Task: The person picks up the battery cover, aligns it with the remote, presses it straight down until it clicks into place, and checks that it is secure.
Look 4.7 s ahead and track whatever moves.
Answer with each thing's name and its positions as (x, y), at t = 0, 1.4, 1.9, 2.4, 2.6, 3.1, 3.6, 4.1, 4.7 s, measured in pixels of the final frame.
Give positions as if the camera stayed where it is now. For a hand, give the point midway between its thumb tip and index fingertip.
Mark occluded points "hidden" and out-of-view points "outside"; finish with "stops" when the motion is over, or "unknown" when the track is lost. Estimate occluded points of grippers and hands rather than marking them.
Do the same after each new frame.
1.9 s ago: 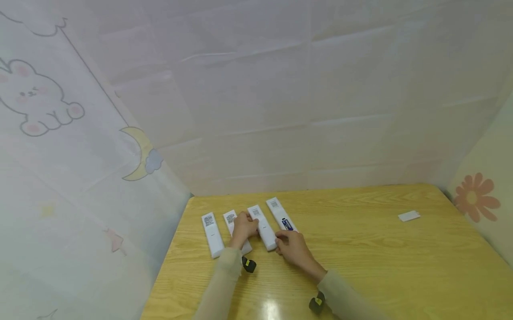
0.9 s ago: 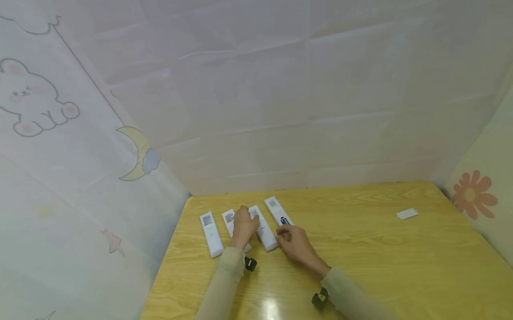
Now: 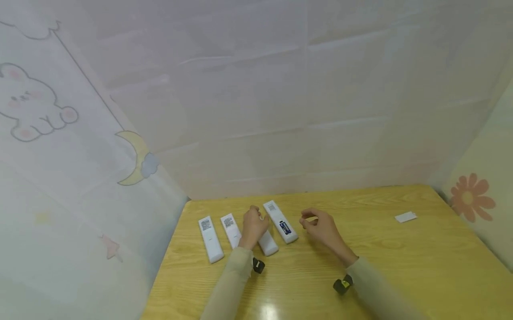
left hand: (269, 214) (279, 212) (282, 214) (280, 215) (280, 214) (283, 216) (282, 213) stops
right hand: (307, 218) (356, 207) (373, 204) (382, 204) (389, 205) (399, 206) (405, 206) (414, 211) (417, 215)

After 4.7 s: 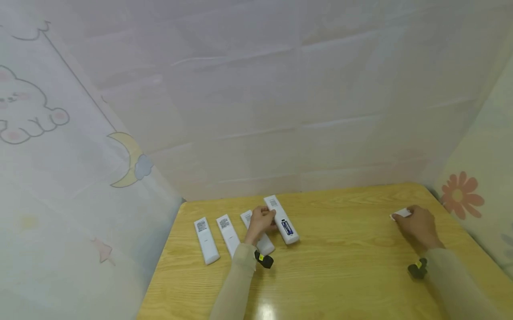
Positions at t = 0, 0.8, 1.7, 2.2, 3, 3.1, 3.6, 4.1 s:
small white battery cover: (401, 213) (392, 212) (369, 206) (357, 204) (336, 206) (333, 207) (322, 211) (316, 213)
right hand: (410, 213) (406, 206) (381, 200) (369, 197) (346, 198) (343, 199) (331, 204) (323, 204)

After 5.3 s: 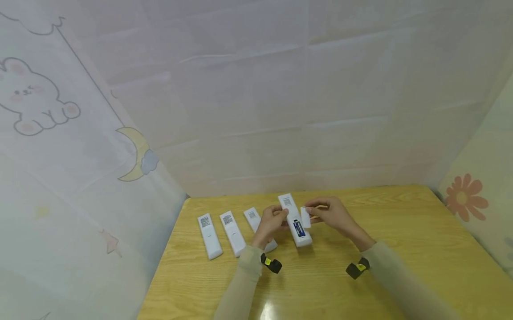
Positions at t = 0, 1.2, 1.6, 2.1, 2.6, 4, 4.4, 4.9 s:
small white battery cover: (305, 217) (302, 226) (302, 226) (302, 228) (300, 229) stops
right hand: (312, 209) (307, 217) (306, 218) (305, 220) (303, 217) (302, 221) stops

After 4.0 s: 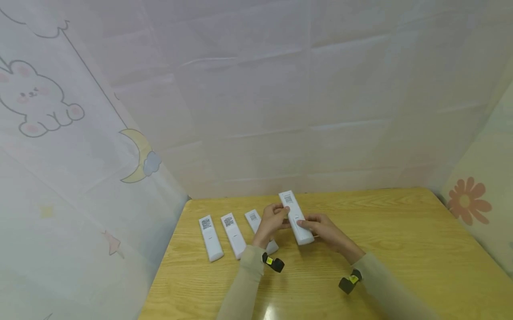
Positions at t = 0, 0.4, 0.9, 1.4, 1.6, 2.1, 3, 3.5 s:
left hand: (293, 207) (293, 208) (291, 207) (288, 207) (288, 208) (286, 210) (285, 210) (285, 214)

